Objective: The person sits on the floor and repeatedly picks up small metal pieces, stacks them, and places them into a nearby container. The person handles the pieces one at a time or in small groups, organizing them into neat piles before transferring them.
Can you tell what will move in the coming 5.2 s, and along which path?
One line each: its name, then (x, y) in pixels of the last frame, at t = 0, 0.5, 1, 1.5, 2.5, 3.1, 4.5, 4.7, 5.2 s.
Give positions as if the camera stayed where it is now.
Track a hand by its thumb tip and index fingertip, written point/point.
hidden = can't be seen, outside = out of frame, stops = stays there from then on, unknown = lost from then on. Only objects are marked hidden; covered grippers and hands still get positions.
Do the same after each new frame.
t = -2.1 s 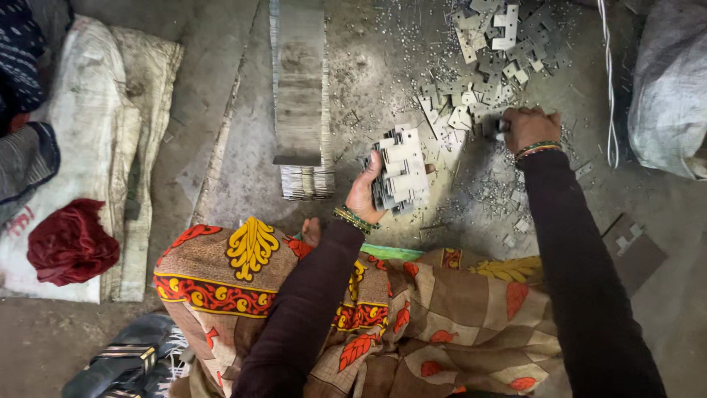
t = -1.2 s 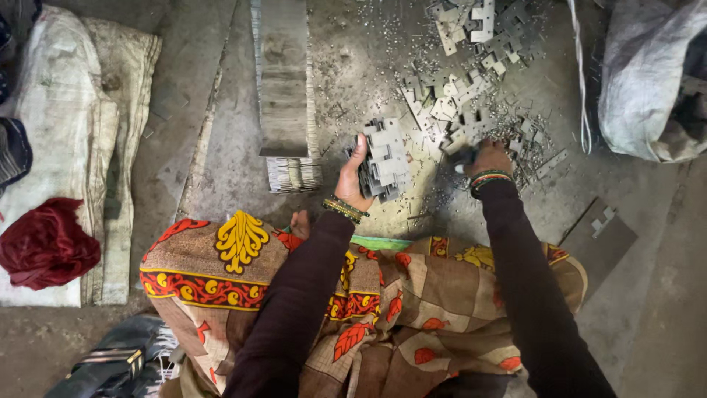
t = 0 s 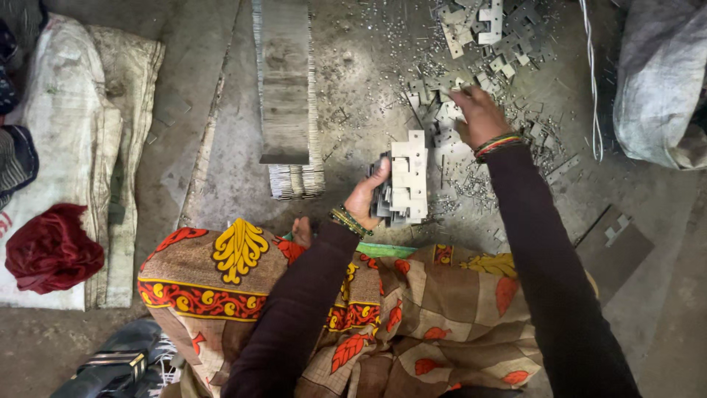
stack of notched metal hinge plates: (404, 180) (399, 173) (363, 196) (345, 178) (375, 194) (395, 198) (374, 144) (304, 98) (257, 60)
left hand: (383, 162)/(406, 163) (363, 143)/(398, 136) (306, 168)/(347, 143) (289, 158)/(326, 132) (364, 162)/(380, 151) (380, 207)/(376, 161) (364, 176)/(354, 108) (312, 146)/(285, 63) (295, 141)/(220, 81)
right hand: (456, 129)/(450, 101) (424, 202)/(426, 192) (480, 163)/(488, 160) (444, 165)/(449, 154) (393, 185)/(410, 159) (401, 211)/(416, 166) (380, 172)/(391, 112) (316, 129)/(317, 55) (296, 91)/(285, 22)

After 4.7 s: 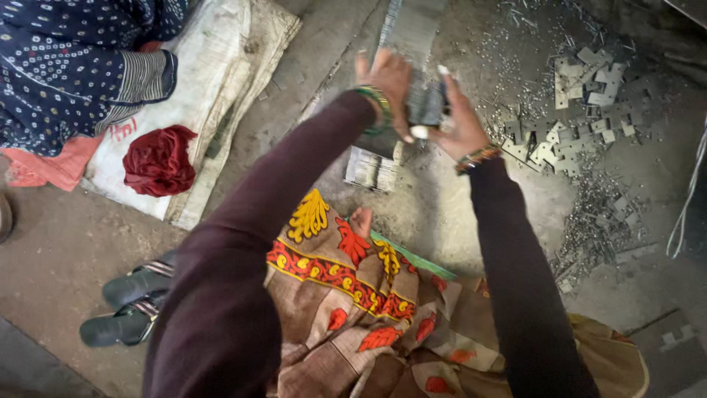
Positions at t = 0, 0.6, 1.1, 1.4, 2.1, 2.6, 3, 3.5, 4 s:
stack of notched metal hinge plates: (426, 102) (391, 57) (416, 22) outside outside outside outside hidden hidden
bunch of loose metal hinge plates: (589, 94) (589, 94) (589, 94) (589, 94) (569, 103) (530, 172) (514, 167) stops
left hand: (405, 148)/(407, 67) (389, 139)/(346, 66) (396, 143)/(376, 73) (408, 144)/(389, 67) (483, 214)/(484, 195) (480, 213)/(479, 198) (478, 207)/(479, 193) (478, 195)/(475, 185) (460, 159)/(462, 163)
right hand: (415, 133)/(443, 68) (406, 94)/(423, 30) outside (488, 4)/(504, 4) (569, 92)/(606, 60) (555, 148)/(571, 121) (630, 131)/(669, 114) (585, 170)/(598, 158) (504, 170)/(524, 158)

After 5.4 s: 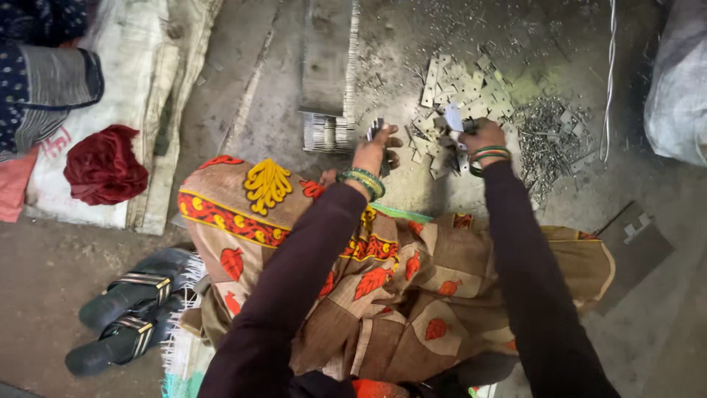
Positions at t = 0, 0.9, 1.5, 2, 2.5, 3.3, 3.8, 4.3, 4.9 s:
second stack of notched metal hinge plates: (380, 146) (391, 138) (395, 139) (394, 142) (400, 139) (398, 137) (408, 134) (403, 140) (413, 149)
left hand: (384, 125)/(393, 128) (389, 108)/(400, 123) (393, 107)/(406, 127) (399, 117)/(409, 128) (397, 108)/(419, 123) (400, 105)/(413, 120) (407, 105)/(426, 119) (407, 108)/(418, 125) (419, 114)/(436, 136)
right hand: (457, 136)/(467, 124) (441, 136)/(442, 128) (481, 160)/(489, 144) (480, 153)/(484, 127) (479, 113)/(464, 94) (497, 135)/(499, 118) (470, 145)/(492, 135) (508, 142)/(520, 134) (478, 135)/(492, 127)

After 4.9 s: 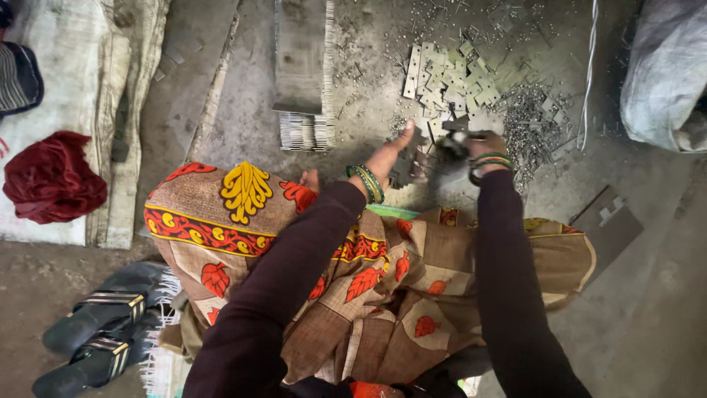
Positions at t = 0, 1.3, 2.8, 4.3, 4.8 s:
second stack of notched metal hinge plates: (404, 158) (392, 139) (407, 160) (397, 138) (390, 127)
left hand: (411, 124)/(427, 145) (394, 109)/(405, 123) (414, 125)/(427, 149) (391, 106)/(410, 121) (395, 108)/(399, 113)
right hand: (466, 142)/(479, 134) (476, 150)/(499, 151) (453, 175)/(446, 146) (454, 102)/(464, 69) (437, 108)/(443, 95)

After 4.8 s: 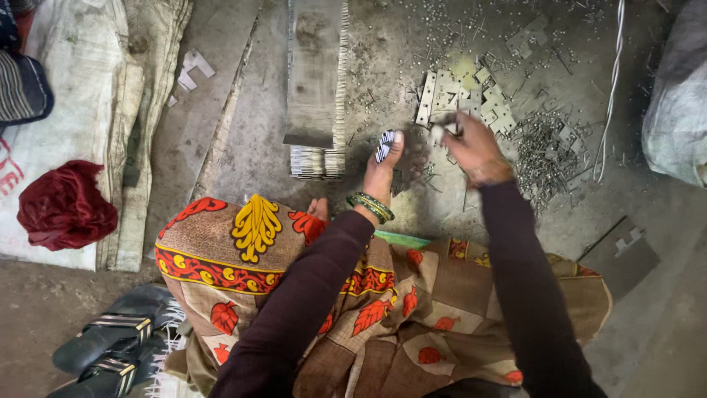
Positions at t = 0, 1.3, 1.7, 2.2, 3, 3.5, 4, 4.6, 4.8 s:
second stack of notched metal hinge plates: (392, 157) (403, 166) (405, 167) (398, 164) (391, 165) (403, 170) (389, 160) (376, 149) (377, 145)
left hand: (397, 139)/(402, 141) (402, 140)/(416, 149) (407, 141)/(418, 145) (392, 138)/(414, 146) (388, 141)/(407, 147) (406, 150)/(414, 155) (386, 138)/(395, 140) (377, 129)/(386, 129) (378, 129)/(389, 129)
right hand: (441, 137)/(447, 122) (473, 179)/(489, 152) (467, 163)/(477, 137) (497, 146)/(505, 132) (468, 181)/(480, 167) (469, 151)/(493, 130) (439, 154)/(444, 134) (439, 136)/(443, 123) (427, 131)/(418, 104)

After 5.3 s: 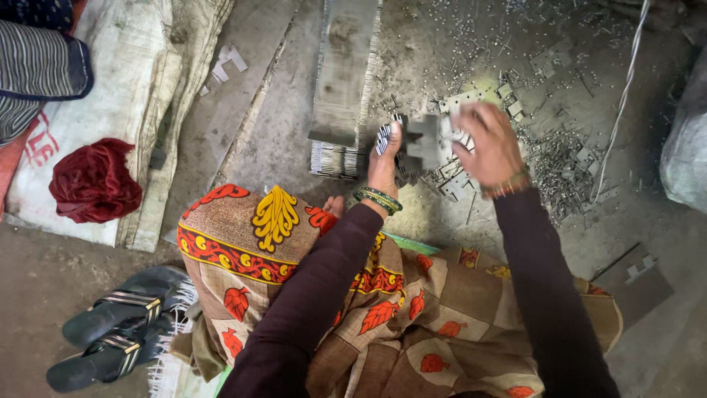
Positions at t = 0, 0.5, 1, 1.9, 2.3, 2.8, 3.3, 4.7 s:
second stack of notched metal hinge plates: (397, 147) (399, 145) (402, 146) (421, 155) (422, 158) (420, 158) (406, 147) (438, 146)
left hand: (398, 128)/(400, 128) (404, 130)/(407, 128) (403, 140)/(403, 136) (417, 146)/(431, 138) (430, 150)/(429, 139) (416, 132)/(433, 134) (406, 125)/(414, 122) (442, 130)/(450, 132)
right hand: (454, 141)/(455, 118) (485, 142)/(489, 123) (434, 147)/(449, 139) (499, 196)/(503, 182) (492, 163)/(505, 155) (486, 176)/(501, 172) (499, 154)/(501, 151) (611, 58)/(640, 54)

